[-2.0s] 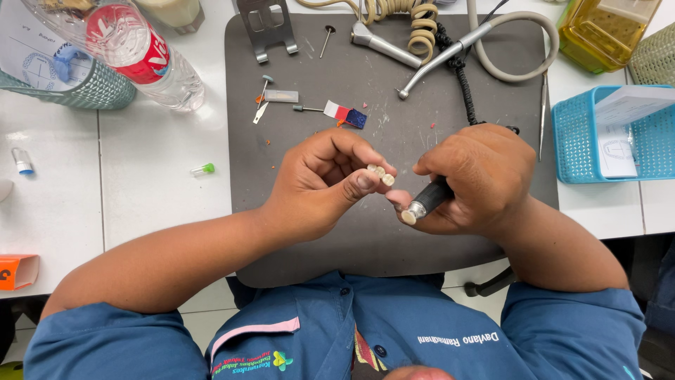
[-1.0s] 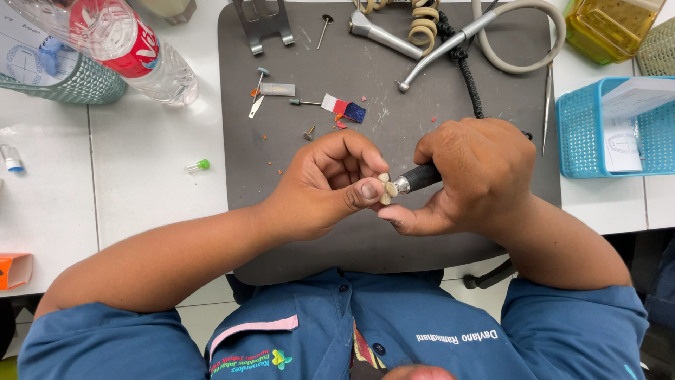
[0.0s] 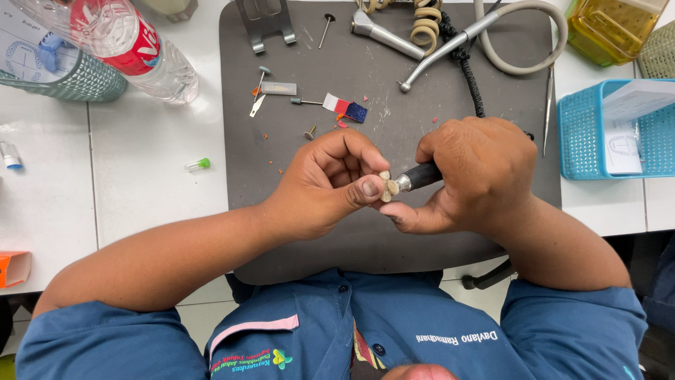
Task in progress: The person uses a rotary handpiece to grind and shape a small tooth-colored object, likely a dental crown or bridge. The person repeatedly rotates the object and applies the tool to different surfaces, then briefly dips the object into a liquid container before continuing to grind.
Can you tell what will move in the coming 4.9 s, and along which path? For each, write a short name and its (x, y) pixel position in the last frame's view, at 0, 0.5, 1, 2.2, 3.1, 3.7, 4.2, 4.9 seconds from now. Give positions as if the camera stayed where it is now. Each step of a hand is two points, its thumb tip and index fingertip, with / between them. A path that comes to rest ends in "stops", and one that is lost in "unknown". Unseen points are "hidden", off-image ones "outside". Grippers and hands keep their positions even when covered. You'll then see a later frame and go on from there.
small tooth-colored dental bridge: (386, 186) (387, 187) (385, 187) (368, 134) (359, 161) (354, 176) stops
black rotary handpiece: (427, 174) (425, 176) (423, 177) (448, 113) (374, 109) (406, 108) stops
glass of milky drink: (171, 8) (171, 8) (171, 8) (171, 8) (171, 8) (171, 8) outside outside
left hand: (373, 183)/(379, 171) (372, 184)/(380, 172) (371, 184)/(378, 172) (354, 130)/(370, 114) (352, 184)/(365, 178) (282, 197)/(278, 193) (281, 186)/(288, 169) (275, 177)/(279, 160)
right hand: (378, 203)/(433, 162) (376, 206)/(430, 162) (376, 206)/(429, 164) (397, 140)/(448, 109) (384, 123)/(372, 105) (348, 101)/(349, 56) outside outside

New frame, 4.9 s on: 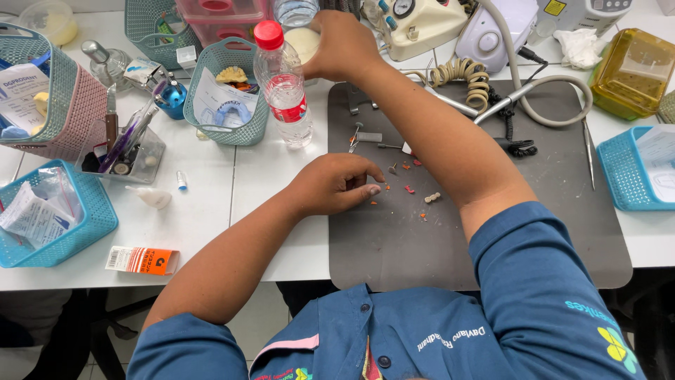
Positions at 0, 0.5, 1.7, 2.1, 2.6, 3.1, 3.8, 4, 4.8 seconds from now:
glass of milky drink: (302, 51) (426, 54) (465, 209) (468, 208) (475, 205) (480, 208) (484, 200) (488, 194) (485, 189)
right hand: (290, 75)/(315, 36) (415, 94)/(441, 32) (450, 214)/(469, 168) (456, 211)/(475, 170) (465, 204)/(483, 174) (473, 203)/(487, 183) (459, 210)/(482, 155) (467, 223)/(485, 146) (458, 212)/(489, 145)

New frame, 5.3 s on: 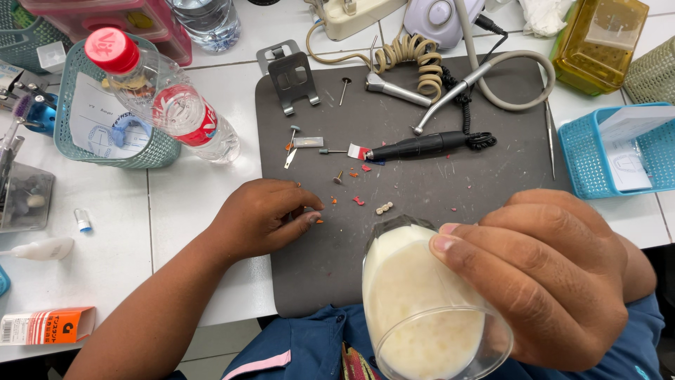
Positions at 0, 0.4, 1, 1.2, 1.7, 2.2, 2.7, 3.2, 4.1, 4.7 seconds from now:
black rotary handpiece: (424, 145) (424, 145) (424, 145) (424, 145) (424, 145) (424, 145) (424, 145) (424, 145) (402, 164) (427, 139)
glass of milky drink: (428, 304) (427, 297) (424, 300) (374, 216) (210, 44) (187, 40) (188, 42) (225, 96) stops
left hand: (313, 219)/(315, 208) (314, 217)/(315, 207) (316, 215)/(317, 205) (320, 228)/(321, 218) (319, 230)/(320, 219) (317, 226)/(320, 216) (320, 224)/(322, 216) (311, 207)/(312, 195) (350, 196)/(352, 182) (379, 222)/(373, 209)
right hand: (422, 301)/(448, 237) (421, 281)/(441, 247) (408, 283)/(425, 217) (372, 232)/(386, 144) (223, 82)/(238, 12) (187, 67)/(224, 26) (217, 61)/(227, 24) (416, 159)/(405, 134) (399, 155)/(402, 139) (421, 126)/(420, 115)

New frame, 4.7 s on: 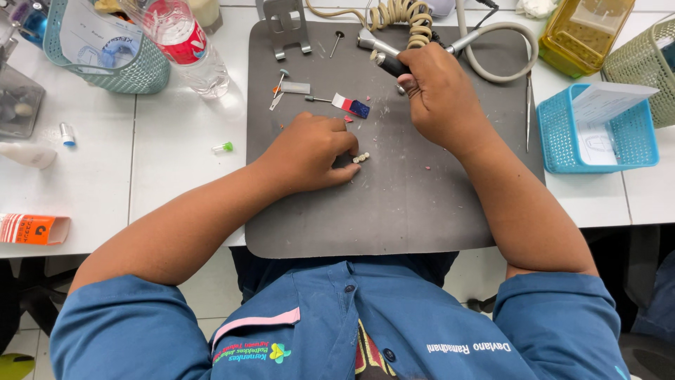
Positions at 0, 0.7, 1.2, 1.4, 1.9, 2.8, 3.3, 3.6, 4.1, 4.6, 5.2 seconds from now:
small tooth-colored dental bridge: (361, 157) (366, 154) (366, 141) (359, 141) (359, 135) (366, 141) (361, 145) (358, 146) (360, 152) (368, 166) (370, 167)
black rotary handpiece: (397, 66) (422, 102) (424, 141) (410, 137) (393, 134) (396, 124) (385, 110) (393, 64) (394, 70) (391, 117) (380, 122)
left hand: (354, 170)/(350, 158) (359, 164)/(355, 154) (355, 154)/(351, 142) (350, 150)/(344, 141) (349, 142)/(341, 133) (361, 157)/(357, 132) (356, 150)/(354, 139) (356, 150)/(354, 142) (361, 158)/(351, 143) (369, 169)/(359, 158) (370, 170)/(361, 163)
right hand: (401, 74)/(401, 62) (385, 125)/(403, 103) (379, 153)/(380, 122) (367, 153)/(366, 127) (365, 147)/(366, 129) (371, 151)/(374, 132) (365, 157)/(369, 134) (396, 147)/(403, 120) (382, 157)/(407, 133) (365, 186)/(404, 157) (365, 180)/(400, 158)

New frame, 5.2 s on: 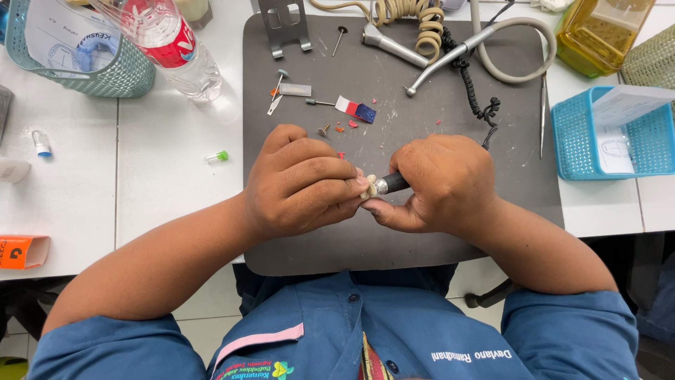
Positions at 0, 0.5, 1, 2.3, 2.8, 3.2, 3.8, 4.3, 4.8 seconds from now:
small tooth-colored dental bridge: (369, 187) (366, 187) (366, 187) (366, 183) (365, 175) (369, 173) (367, 176) (371, 178) (363, 165)
black rotary handpiece: (399, 182) (396, 181) (396, 181) (408, 179) (411, 202) (407, 204) (413, 198) (414, 184) (407, 173)
left hand: (369, 192)/(360, 187) (367, 192)/(358, 187) (364, 195)/(355, 190) (361, 192)/(365, 176) (357, 183)/(366, 171) (359, 184)/(366, 157) (359, 193)/(360, 170) (361, 196)/(362, 175) (361, 181)/(367, 148)
right hand: (363, 200)/(402, 176) (359, 200)/(400, 177) (359, 201)/(399, 176) (367, 198)/(412, 174) (367, 191)/(387, 172) (371, 182)/(385, 177) (374, 183)/(386, 169) (382, 173)/(381, 162) (371, 167)/(378, 155)

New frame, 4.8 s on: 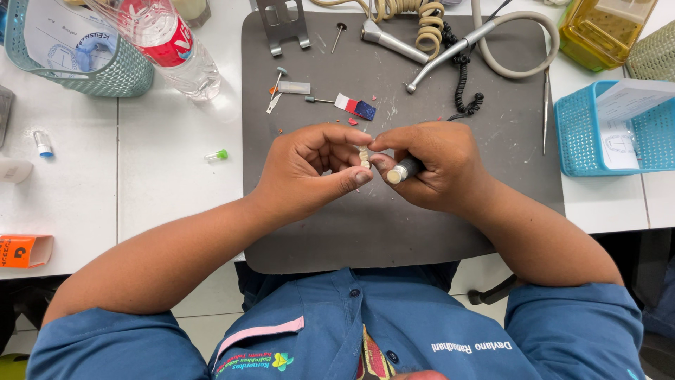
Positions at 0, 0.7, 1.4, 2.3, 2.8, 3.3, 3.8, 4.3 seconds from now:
black rotary handpiece: (409, 167) (411, 165) (393, 165) stops
left hand: (363, 175)/(369, 142) (363, 178)/(365, 144) (363, 185)/(367, 158) stops
right hand: (373, 162)/(380, 149) (380, 179)/(399, 161) (362, 199)/(406, 167) (362, 198)/(406, 164) (359, 197)/(405, 163) (360, 198)/(404, 163) (361, 197)/(408, 163) (359, 196)/(409, 164)

